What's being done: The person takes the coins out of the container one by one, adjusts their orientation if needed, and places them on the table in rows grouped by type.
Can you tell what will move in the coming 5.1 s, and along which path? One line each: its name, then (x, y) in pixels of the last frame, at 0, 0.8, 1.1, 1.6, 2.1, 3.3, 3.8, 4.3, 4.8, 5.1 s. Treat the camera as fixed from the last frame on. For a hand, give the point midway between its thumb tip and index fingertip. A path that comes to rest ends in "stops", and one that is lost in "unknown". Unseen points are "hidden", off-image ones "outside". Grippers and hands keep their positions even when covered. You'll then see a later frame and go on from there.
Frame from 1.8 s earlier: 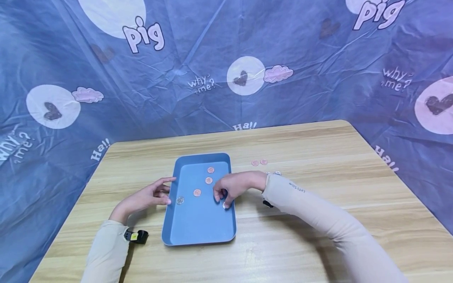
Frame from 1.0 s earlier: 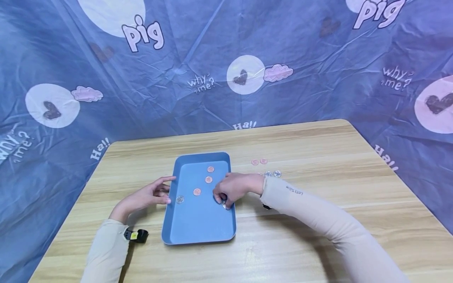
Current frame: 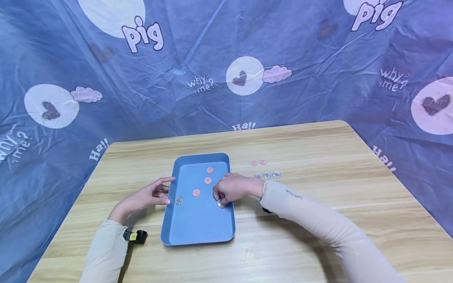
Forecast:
silver coin: (221, 204) (220, 202) (220, 200) (219, 200) (216, 195) (227, 178) (248, 168) (265, 163) (278, 166) (281, 169)
right hand: (224, 207) (224, 207) (224, 205) (222, 205) (218, 201) (230, 180) (252, 169) (269, 164) (282, 167) (286, 170)

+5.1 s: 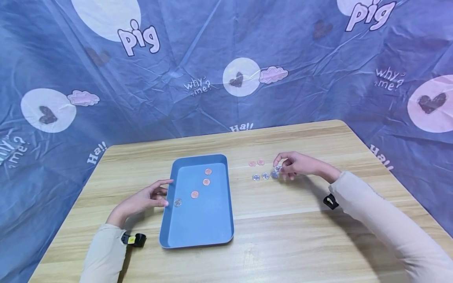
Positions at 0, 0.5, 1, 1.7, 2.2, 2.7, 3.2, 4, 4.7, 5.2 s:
right hand: (283, 170) (286, 174) (287, 176) (288, 176) (288, 175) (288, 167) (278, 163) (244, 160) (213, 173) (207, 178)

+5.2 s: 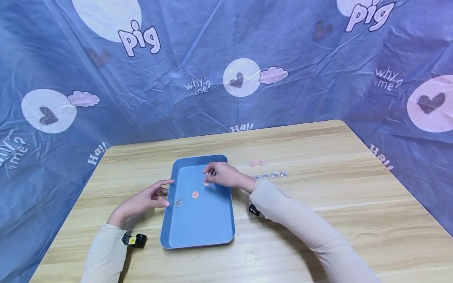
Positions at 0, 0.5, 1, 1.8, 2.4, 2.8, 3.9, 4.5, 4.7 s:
copper coin: (207, 182) (207, 182) (206, 182) (206, 183) (207, 183) (207, 182) (206, 171) (227, 157) (238, 151)
right hand: (208, 178) (208, 182) (210, 184) (210, 185) (212, 184) (211, 184) (210, 172) (231, 158) (242, 152)

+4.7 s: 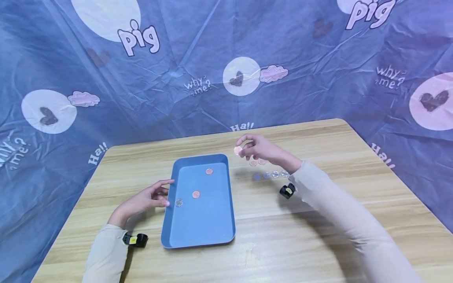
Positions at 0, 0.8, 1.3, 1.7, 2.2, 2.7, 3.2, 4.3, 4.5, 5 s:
copper coin: (238, 150) (268, 147) (271, 151) (271, 155) (271, 159) stops
right hand: (242, 151) (274, 148) (278, 152) (277, 156) (277, 160) (276, 162) (276, 163) (276, 151) (270, 149) (251, 149)

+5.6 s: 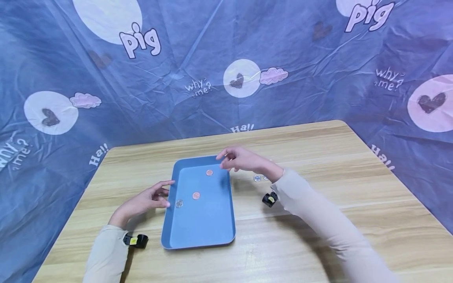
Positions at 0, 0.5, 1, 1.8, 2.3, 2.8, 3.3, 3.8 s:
right hand: (223, 164) (206, 178) (200, 189) (199, 198) stops

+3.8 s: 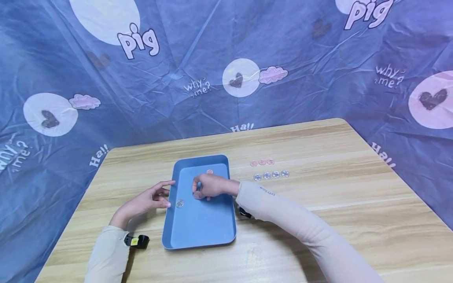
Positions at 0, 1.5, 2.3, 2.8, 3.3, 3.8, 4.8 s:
copper coin: (197, 193) (222, 157) (262, 142) (276, 144) (280, 153) (279, 157) (279, 160)
right hand: (198, 197) (226, 158) (267, 142) (282, 145) (286, 154) (284, 158) (286, 161)

